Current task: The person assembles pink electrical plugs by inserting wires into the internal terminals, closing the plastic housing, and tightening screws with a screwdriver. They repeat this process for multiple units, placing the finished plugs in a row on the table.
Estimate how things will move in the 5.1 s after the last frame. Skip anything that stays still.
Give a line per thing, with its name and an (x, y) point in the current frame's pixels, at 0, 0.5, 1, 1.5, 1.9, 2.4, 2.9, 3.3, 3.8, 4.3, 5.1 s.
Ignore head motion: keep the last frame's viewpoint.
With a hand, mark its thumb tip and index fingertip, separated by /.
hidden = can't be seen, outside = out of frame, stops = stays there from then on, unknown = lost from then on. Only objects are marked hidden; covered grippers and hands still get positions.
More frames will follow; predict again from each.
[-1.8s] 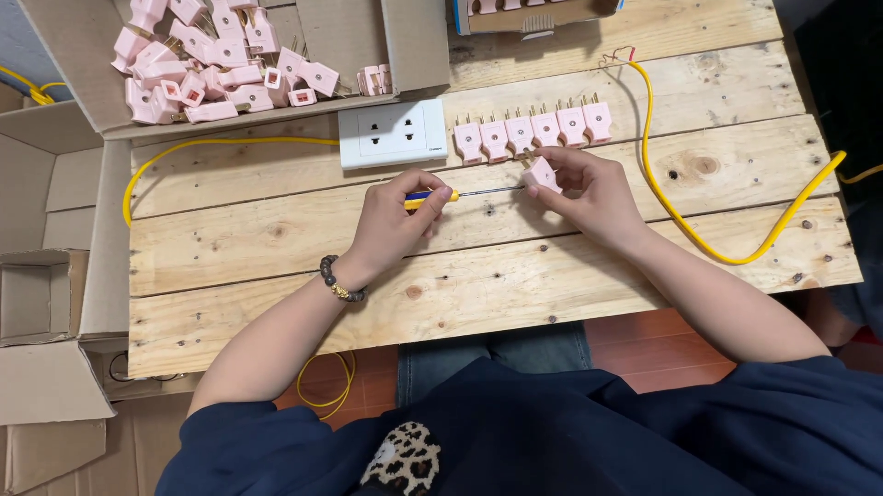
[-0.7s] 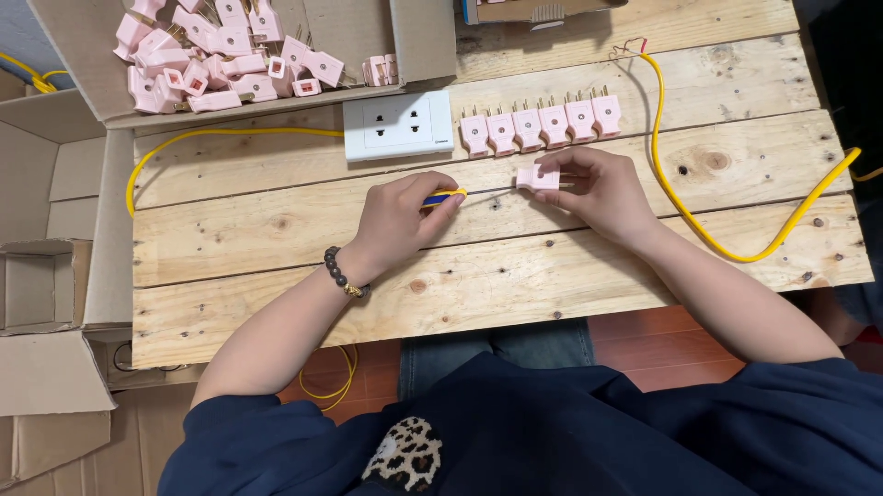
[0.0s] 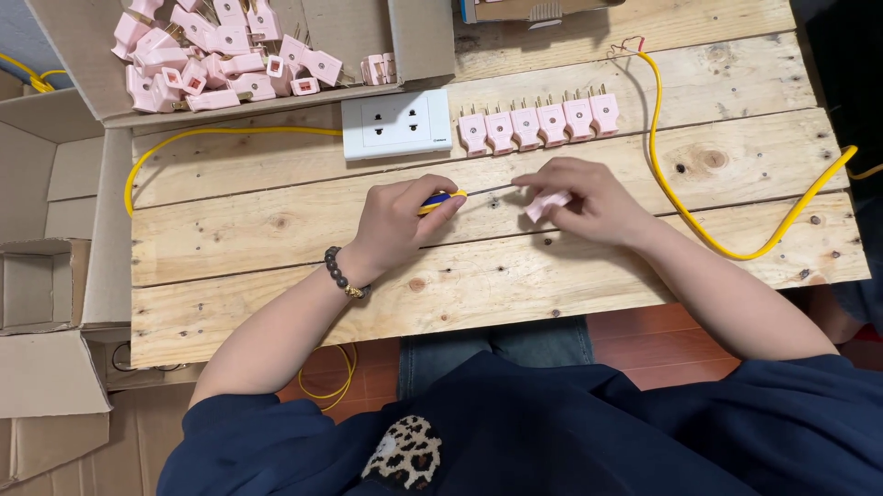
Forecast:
yellow and blue screwdriver: (461, 196) (465, 199) (441, 189) (448, 214) (492, 200) (477, 195) (462, 181) (441, 205) (418, 209) (397, 212) (397, 212)
pink plug body: (548, 204) (548, 195) (540, 182) (528, 192) (541, 180) (544, 177) (561, 168) (553, 164) (548, 158) (535, 179) (528, 193)
pink plug cover: hidden hidden (539, 179) (527, 190) (536, 178) (521, 169) (497, 200) stops
yellow cable with stripped ends: (731, 255) (731, 255) (731, 255) (731, 255) (731, 255) (731, 255) (731, 255) (731, 255) (731, 255) (731, 255) (698, 233)
left hand: (458, 198)/(452, 191) (461, 206)/(458, 196) (442, 186)/(424, 173) (488, 211)/(483, 203) (523, 206)/(509, 190) (518, 198)/(500, 183) (502, 190)/(486, 145) (462, 197)/(443, 183) (462, 243)/(443, 195) (522, 184)/(527, 152) (516, 189)/(523, 175)
right hand: (546, 205)/(517, 176) (543, 203)/(531, 194) (534, 201)/(544, 132) (534, 214)/(537, 132) (542, 207)/(554, 118) (542, 198)/(538, 155) (570, 172)/(544, 130) (565, 155)/(537, 145) (566, 153)/(544, 141) (546, 166)/(529, 155) (662, 38)/(654, 41)

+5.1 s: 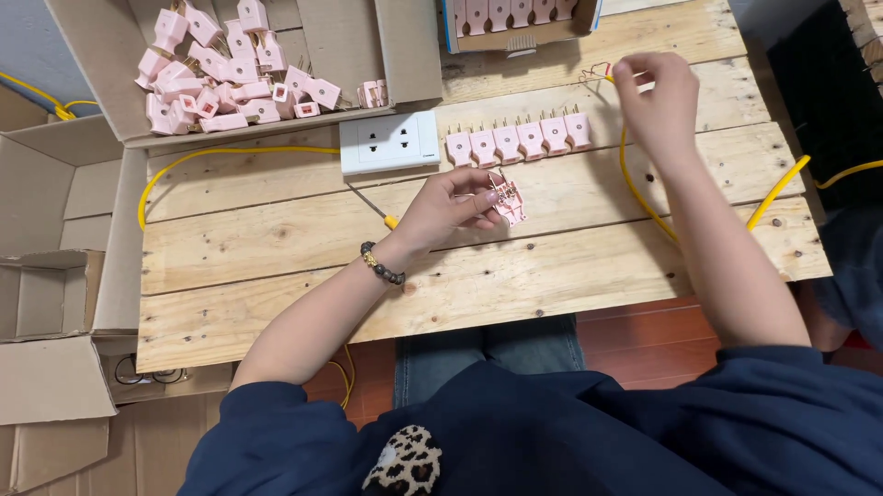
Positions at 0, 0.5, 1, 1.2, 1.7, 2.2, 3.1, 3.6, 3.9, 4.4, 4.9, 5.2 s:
pink plug body: (508, 203) (502, 202) (488, 206) (488, 208) (490, 195) (486, 191) (484, 192) (491, 193) (485, 192) (477, 192) stops
yellow cable with stripped ends: (673, 241) (669, 242) (717, 261) (716, 262) (716, 262) (713, 264) (702, 264) (698, 264) (698, 264) (699, 265) (710, 268) (722, 264)
left hand: (496, 199)/(503, 187) (494, 200)/(498, 182) (483, 196)/(485, 177) (479, 192)/(493, 172) (480, 186)/(483, 183) (470, 166)/(475, 162) (476, 181)/(483, 178) (478, 188)/(483, 185) (472, 181)/(477, 180) (473, 180)/(475, 178) (472, 197)/(484, 191) (470, 214)/(489, 207)
right hand: (621, 65)/(615, 68) (587, 77)/(592, 82) (521, 149)/(521, 148) (516, 157)/(515, 157) (524, 148)/(520, 147) (515, 180)/(521, 164) (496, 199)/(503, 176) (487, 195)/(500, 183) (494, 189)/(494, 183) (502, 189)/(501, 187) (504, 202)/(502, 220) (508, 218)/(506, 230)

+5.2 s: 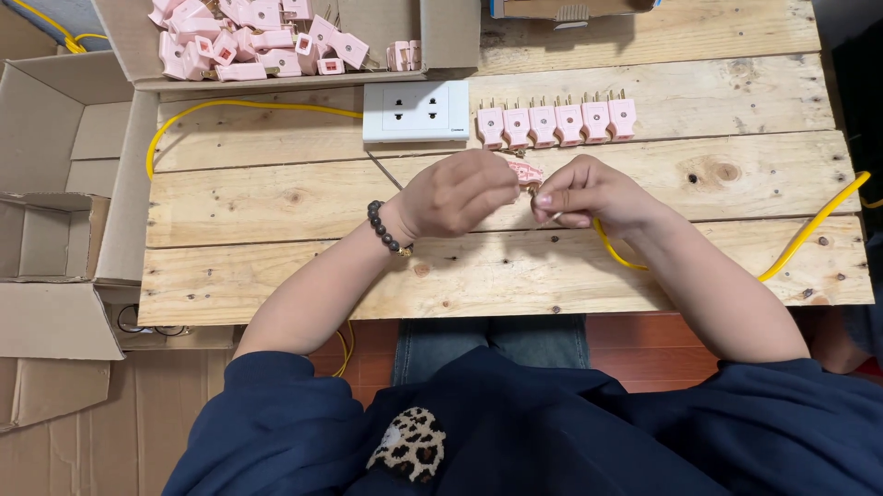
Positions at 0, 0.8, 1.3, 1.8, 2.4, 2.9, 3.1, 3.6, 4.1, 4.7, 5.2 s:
pink plug body: (523, 171) (531, 174) (534, 183) (537, 192) stops
brass plug prong: (531, 192) (572, 104) (571, 105) (572, 102) (573, 103) (568, 104) (567, 105) (562, 115) (563, 113) (541, 137) (558, 115)
left hand: (502, 197)/(522, 191) (518, 179)/(529, 159) (546, 215)/(552, 197) (513, 170)/(519, 158) (508, 164)/(501, 160) (507, 166)/(502, 159) (506, 165)/(502, 166) (506, 167)/(500, 166) (518, 163)/(514, 160) (521, 156)/(525, 160) (513, 151)/(515, 149)
right hand: (538, 204)/(534, 216) (571, 141)/(568, 130) (564, 145)/(567, 132) (562, 143)/(567, 129) (564, 143)/(568, 129) (561, 145)/(565, 131) (561, 145)/(565, 132) (555, 158)/(558, 142) (558, 158)/(561, 137) (540, 180)/(542, 165) (547, 159)/(552, 143)

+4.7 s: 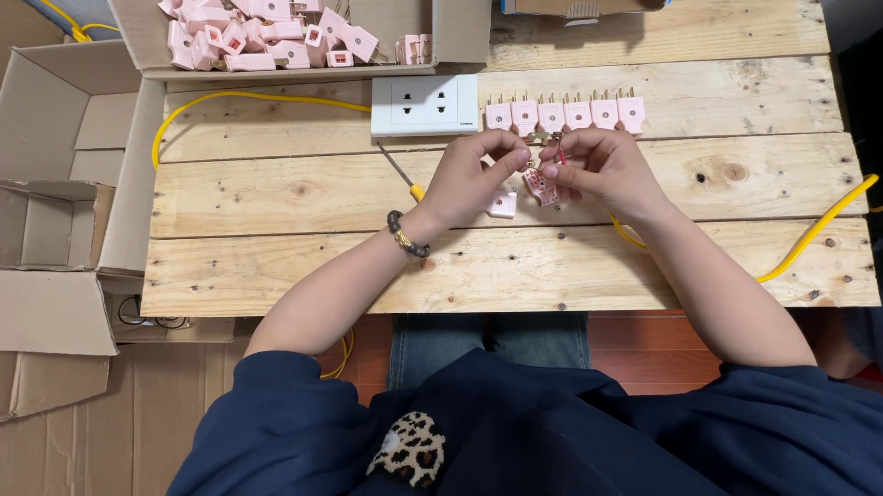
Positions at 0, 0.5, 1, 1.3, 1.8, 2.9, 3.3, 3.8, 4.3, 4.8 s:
brass plug prong: (546, 135) (564, 114) (568, 113) (564, 115) (553, 122) (544, 146) (541, 155) stops
brass plug prong: (530, 163) (524, 164) (527, 152) (536, 141) (538, 143) (535, 162) (533, 169) (534, 175) stops
left hand: (527, 153)/(530, 158) (519, 148)/(520, 146) (513, 159)/(509, 158) (529, 150)/(533, 148) (527, 155)/(529, 145) (520, 152)/(531, 149) (518, 158)/(526, 158) (522, 167)/(530, 165) (533, 169)/(519, 193) (523, 174)/(518, 181)
right hand: (545, 178)/(547, 163) (552, 157)/(557, 141) (553, 151)/(569, 144) (549, 153)/(565, 148) (552, 149)/(587, 96) (546, 156)/(536, 141) (537, 174)/(540, 166) (545, 166)/(555, 173) (546, 175)/(554, 182) (537, 178)/(546, 175)

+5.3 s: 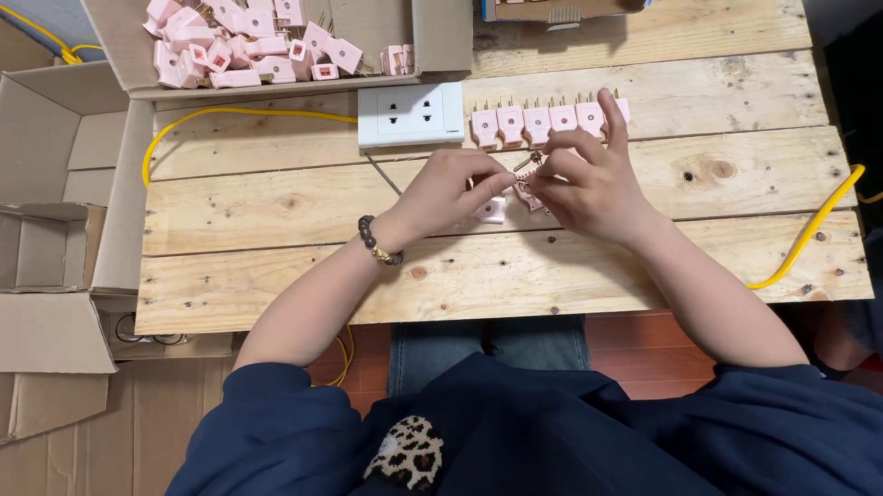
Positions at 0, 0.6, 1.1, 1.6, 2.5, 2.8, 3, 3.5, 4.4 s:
pink plug body: (530, 194) (530, 194) (530, 194) (530, 194) (526, 184) (532, 167) (531, 172) (519, 190) (541, 162)
yellow cable with stripped ends: (753, 287) (739, 273) (740, 271) (738, 272) (743, 274) (745, 276) (751, 278) (753, 279) (758, 281)
brass plug prong: (527, 161) (525, 138) (537, 135) (511, 161) (512, 172) (515, 174) (514, 178) (515, 184) (536, 138)
brass plug prong: (519, 178) (506, 174) (514, 172) (498, 194) (491, 207) (493, 207) (494, 208) (495, 217) (515, 184)
left hand: (514, 184)/(511, 189) (505, 181)/(503, 171) (502, 175)/(508, 171) (502, 172)/(511, 157) (498, 166)/(508, 169) (498, 166)/(510, 171) (500, 173)/(512, 177) (504, 176)/(513, 180) (504, 172)/(504, 148)
right hand: (527, 180)/(535, 185) (522, 187)/(526, 151) (546, 163)/(537, 166) (526, 185)/(521, 189) (526, 193)/(534, 170) (528, 179)/(530, 164) (530, 172)/(527, 159) (526, 183)/(505, 173) (544, 153)/(532, 149)

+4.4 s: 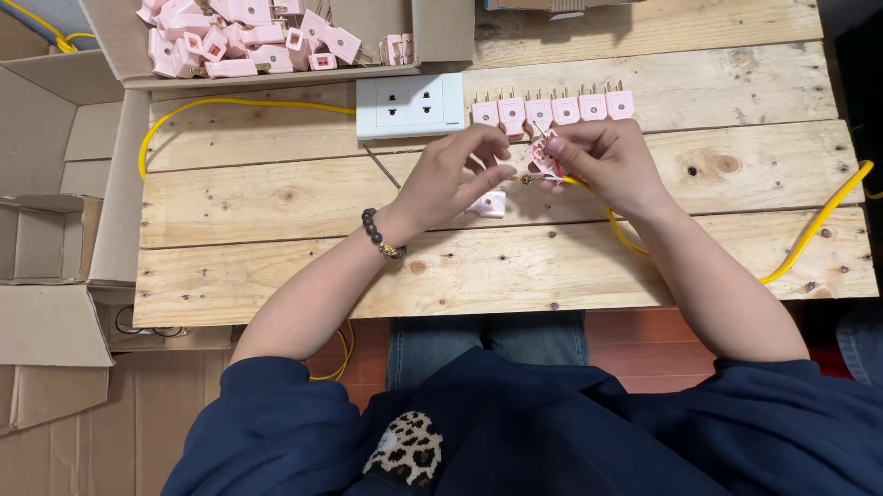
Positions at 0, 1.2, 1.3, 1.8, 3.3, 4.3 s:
pink plug body: (546, 157) (541, 178) (542, 179) (544, 182) (578, 130) (586, 122)
pink plug cover: (488, 204) (488, 204) (488, 204) (488, 204) (492, 206) (567, 122)
brass plug prong: (541, 132) (523, 158) (523, 158) (525, 159) (577, 102) (575, 95)
brass plug prong: (519, 179) (524, 176) (525, 176) (525, 175) (562, 111) (566, 97)
left hand: (508, 166)/(508, 142) (517, 173)/(518, 182) (517, 173)/(518, 183) (513, 174)/(523, 183) (480, 220)/(491, 196) (575, 137)/(557, 109)
right hand: (549, 148)/(536, 143) (535, 170)/(521, 168) (536, 170)/(522, 168) (532, 179)/(522, 172) (571, 126)/(565, 116) (582, 124)/(589, 104)

